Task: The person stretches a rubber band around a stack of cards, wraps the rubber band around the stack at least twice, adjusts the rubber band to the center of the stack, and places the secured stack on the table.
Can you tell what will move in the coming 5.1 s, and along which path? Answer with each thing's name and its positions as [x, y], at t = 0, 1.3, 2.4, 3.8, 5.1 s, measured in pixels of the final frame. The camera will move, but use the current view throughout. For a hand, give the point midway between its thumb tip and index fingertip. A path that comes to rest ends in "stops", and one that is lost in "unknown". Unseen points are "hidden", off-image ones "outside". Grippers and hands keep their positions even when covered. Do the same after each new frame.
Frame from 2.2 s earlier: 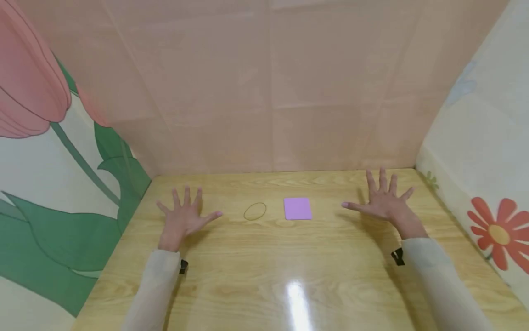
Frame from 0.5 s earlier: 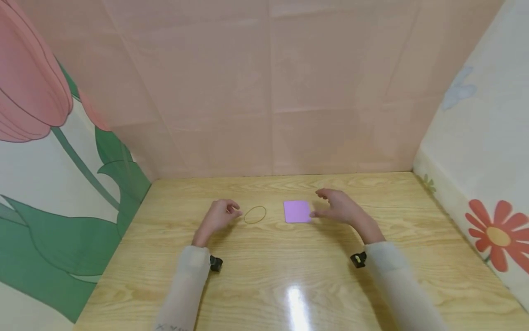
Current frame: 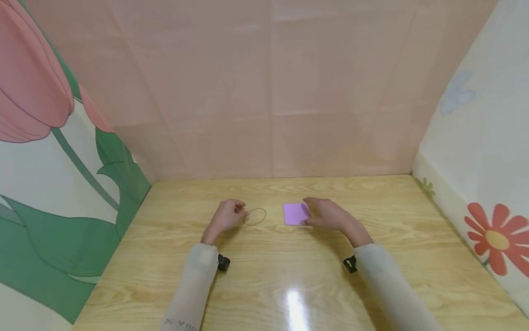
left hand: [257, 208] [262, 214] [262, 214] [261, 215] [270, 207]

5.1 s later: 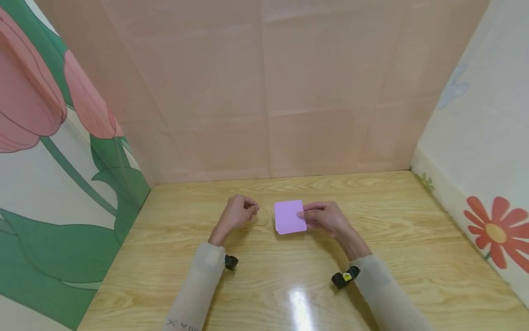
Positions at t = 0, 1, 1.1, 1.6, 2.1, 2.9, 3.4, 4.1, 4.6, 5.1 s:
stack of purple cards: [290, 217] [282, 218] [282, 217] [284, 213] [285, 211] stops
thin brown rubber band: [263, 216] [267, 210] [267, 210] [272, 206] [275, 204] [276, 205] [280, 207] [282, 207] [286, 208] [286, 210]
left hand: [268, 207] [278, 202] [278, 203] [280, 210] [280, 214] [282, 223] [282, 233] [287, 231] [299, 233] [302, 239]

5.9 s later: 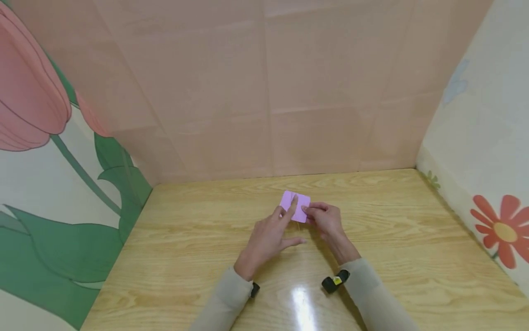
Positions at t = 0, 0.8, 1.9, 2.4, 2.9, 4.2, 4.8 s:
stack of purple cards: [295, 207] [295, 202] [287, 206] [283, 213] [283, 218] [282, 221] [283, 223]
thin brown rubber band: [294, 208] [287, 200] [279, 205] [275, 213] [275, 217] [274, 223] [276, 224]
left hand: [311, 220] [303, 221] [285, 213] [279, 207] [278, 207] [279, 210] [281, 211]
right hand: [314, 207] [315, 203] [309, 204] [304, 213] [303, 215] stops

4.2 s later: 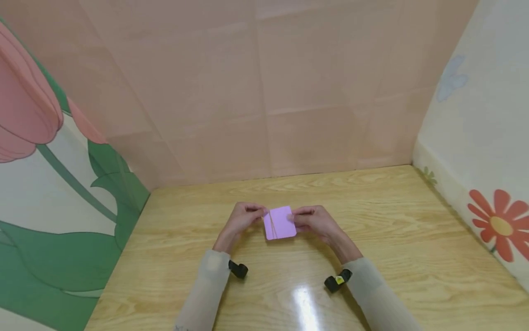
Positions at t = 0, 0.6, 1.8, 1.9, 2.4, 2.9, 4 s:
left hand: [277, 211] [279, 212] [283, 213] [283, 213] [290, 213] stops

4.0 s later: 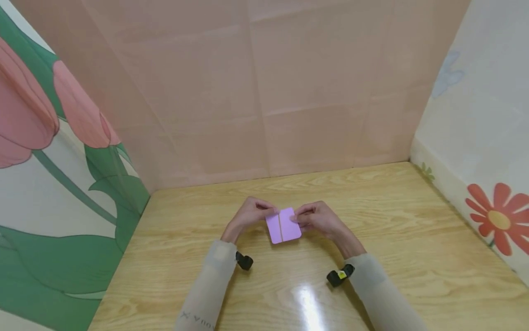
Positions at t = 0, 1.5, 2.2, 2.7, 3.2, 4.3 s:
stack of purple cards: [283, 226] [284, 223] [287, 217] [286, 216] [283, 213] [281, 206]
thin brown rubber band: [280, 227] [282, 223] [285, 217] [285, 216] [282, 213] [281, 206]
right hand: [302, 219] [303, 218] [306, 213] [306, 211] [304, 211] [288, 221]

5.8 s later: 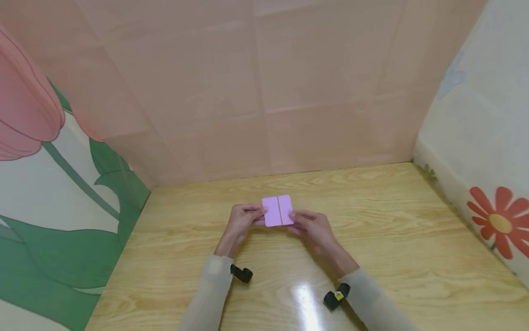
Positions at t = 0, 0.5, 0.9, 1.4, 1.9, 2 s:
right hand: [301, 215] [303, 214] [305, 212] [304, 210] [306, 205] [305, 205]

